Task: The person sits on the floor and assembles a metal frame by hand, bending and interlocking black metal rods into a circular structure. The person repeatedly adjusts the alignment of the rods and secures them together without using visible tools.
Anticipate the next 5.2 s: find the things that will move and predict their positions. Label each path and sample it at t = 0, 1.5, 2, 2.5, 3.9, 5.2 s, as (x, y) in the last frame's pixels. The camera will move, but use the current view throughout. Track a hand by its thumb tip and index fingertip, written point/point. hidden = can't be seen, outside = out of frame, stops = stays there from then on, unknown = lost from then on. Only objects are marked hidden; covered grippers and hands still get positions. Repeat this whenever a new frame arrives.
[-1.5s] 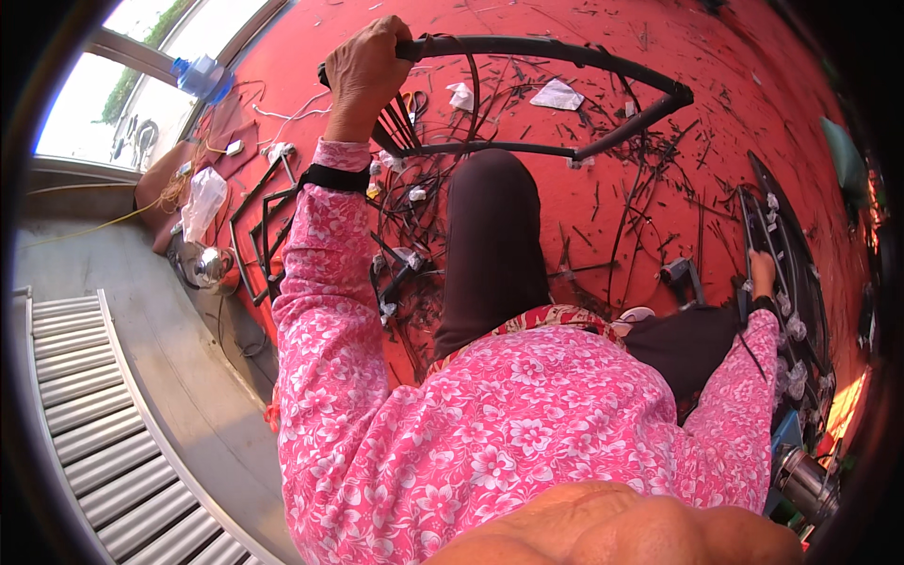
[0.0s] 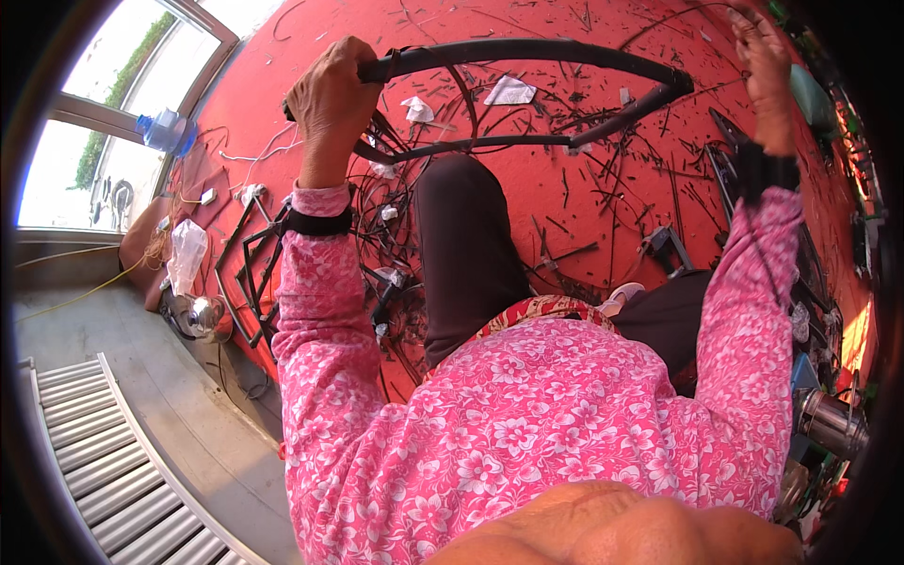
black tubular metal frame: (508, 51) (592, 129) (476, 109) (361, 128) (417, 104) (465, 104)
long dark rattan strip: (636, 35) (523, 69) (497, 138) (508, 163) (511, 176) (581, 53)
left hand: (377, 69)/(365, 60) (435, 39)/(417, 29) (329, 36)/(304, 33) (240, 83)/(221, 89) (318, 46)/(296, 49) (323, 51)/(294, 50)
right hand: (743, 12)/(729, 2) (524, 111)/(519, 97) (588, 267)/(588, 263) (684, 294)/(687, 292) (651, 258)/(651, 254) outside

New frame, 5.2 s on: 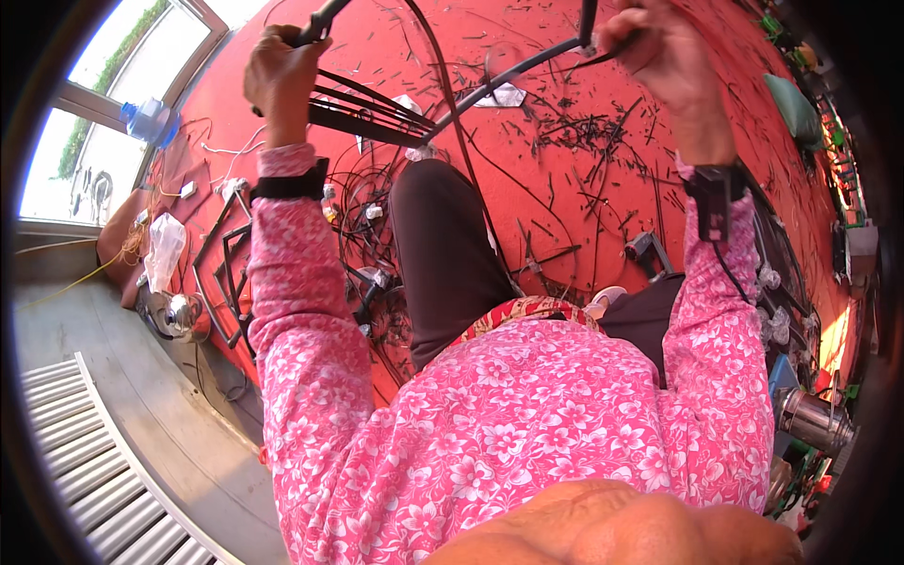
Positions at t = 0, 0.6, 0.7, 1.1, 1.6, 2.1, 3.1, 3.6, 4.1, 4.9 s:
black tubular metal frame: (466, 103) (473, 131) (462, 121) (464, 119) (433, 125) (366, 143) (550, 60) (611, 165) (616, 189) (615, 199)
long dark rattan strip: (593, 61) (447, 58) (430, 60) (458, 46) (552, 86) (531, 83) (589, 86) (597, 171) (670, 191) (617, 211)
left hand: (325, 38)/(294, 37) (322, 66)/(297, 68) (329, 56)/(301, 56) (362, 36)/(329, 28) (334, 59)/(307, 56) (259, 92)/(240, 94) (475, 71)/(459, 61) (552, 145)/(555, 139) (558, 169)/(559, 162) (552, 199)/(551, 170)

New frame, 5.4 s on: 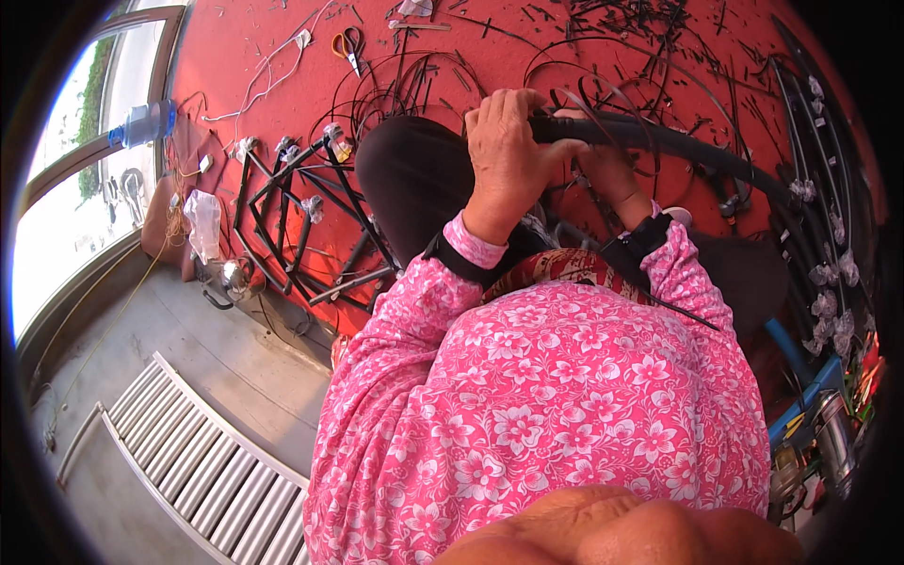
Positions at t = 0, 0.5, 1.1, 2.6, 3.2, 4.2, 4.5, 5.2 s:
black tubular metal frame: (650, 136) (651, 121) (648, 94) (612, 90) (666, 89) (666, 80) (649, 120) (671, 115)
long dark rattan strip: (593, 113) (587, 104) (589, 137) (573, 43) (706, 55) (619, 77) (678, 106) (525, 45)
left hand: (573, 143)/(540, 104) (572, 129)/(569, 98) (558, 94)/(556, 48) (579, 100)/(578, 67) (592, 85)/(580, 57) (581, 78)/(557, 55) (586, 59)/(557, 35) outside
right hand: (568, 134)/(558, 115) (574, 131)/(568, 120) (617, 166)/(625, 171) (565, 50)/(583, 44) unknown

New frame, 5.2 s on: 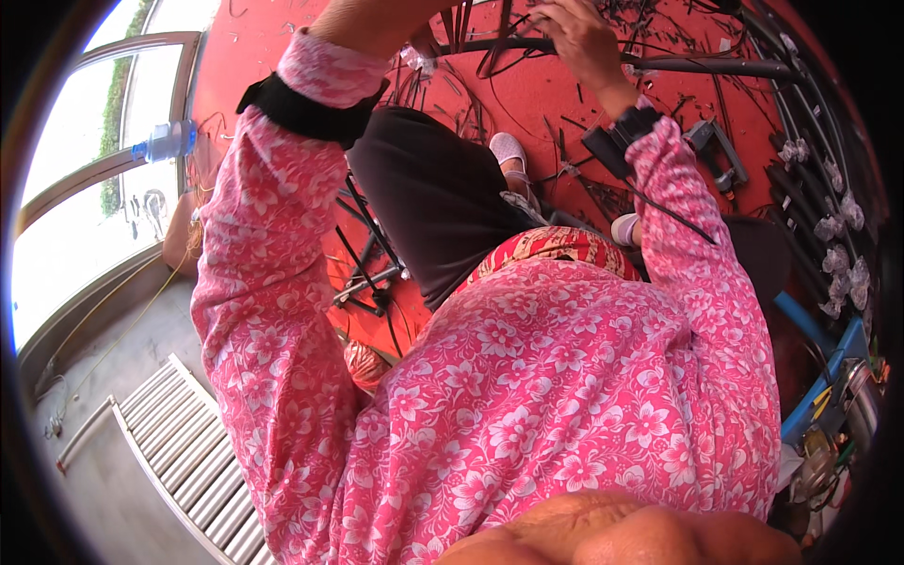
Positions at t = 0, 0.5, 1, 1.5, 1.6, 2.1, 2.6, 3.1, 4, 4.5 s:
black tubular metal frame: (636, 62) (611, 112) (506, 25) (424, 4) (419, 14) (361, 15) (261, 92) (274, 92) (362, 94) (387, 97)
long dark rattan strip: (501, 35) outside outside outside (372, 9) (418, 118) outside (419, 95) outside outside
left hand: outside outside outside outside outside (199, 16)/(191, 38) (156, 98)/(149, 116) (142, 91)/(133, 113) (166, 44)/(146, 66) (170, 28)/(150, 50)
right hand: (544, 14)/(540, 6) (482, 60)/(472, 54) (539, 61)/(549, 58) (479, 147)/(486, 129) (473, 204)/(475, 183) (572, 303)/(575, 251) (814, 147)/(815, 130) (604, 129)/(592, 125) outside unknown

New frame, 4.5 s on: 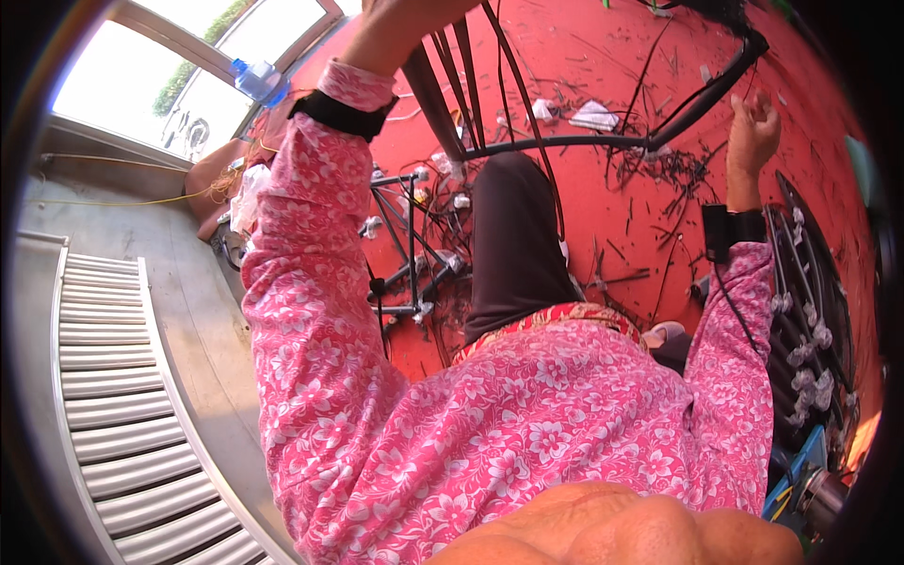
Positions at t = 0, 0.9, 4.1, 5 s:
black tubular metal frame: (565, 141) (636, 143) hidden (662, 106)
long dark rattan strip: (692, 96) (552, 90) (554, 90) (614, 126)
right hand: (733, 94)/(751, 91) (563, 54)/(554, 62) (561, 151)/(568, 150) (600, 173)/(610, 173)

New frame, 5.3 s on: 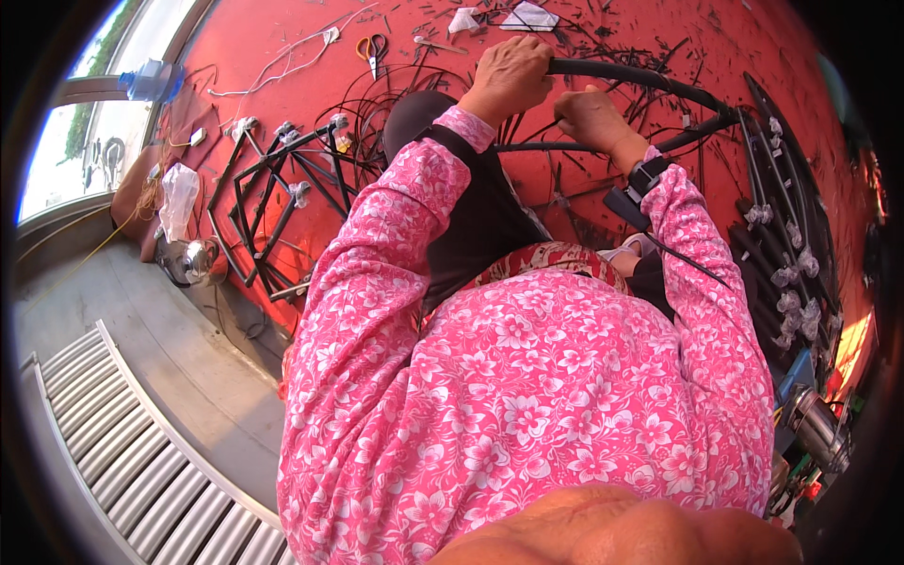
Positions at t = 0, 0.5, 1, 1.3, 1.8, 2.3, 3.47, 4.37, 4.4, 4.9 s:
black tubular metal frame: (621, 73) (618, 81) (627, 79) (619, 73) (618, 79) (620, 81) (575, 48) (579, 59) (580, 59) (584, 65)
long dark rattan strip: (544, 127) (552, 120) (529, 126) (537, 128) (553, 109) (550, 102) (645, 131) (666, 111) (688, 110) (630, 91)
left hand: (554, 80)/(545, 55) (542, 114)/(561, 51) (545, 104)/(552, 53) (547, 108)/(562, 59) (553, 112)/(547, 97) (535, 100)/(534, 92) (496, 53)/(492, 52) (510, 72)/(506, 70) (511, 72)/(506, 70) (517, 81)/(509, 76)
right hand: (563, 116)/(563, 116) (543, 107)/(548, 113) (548, 106)/(546, 103) (552, 114)/(553, 110) (555, 108)/(562, 103) (546, 103)/(552, 103) (612, 174)/(614, 171) (744, 25)/(748, 15) (742, 32)/(748, 24) (581, 84)/(592, 78)

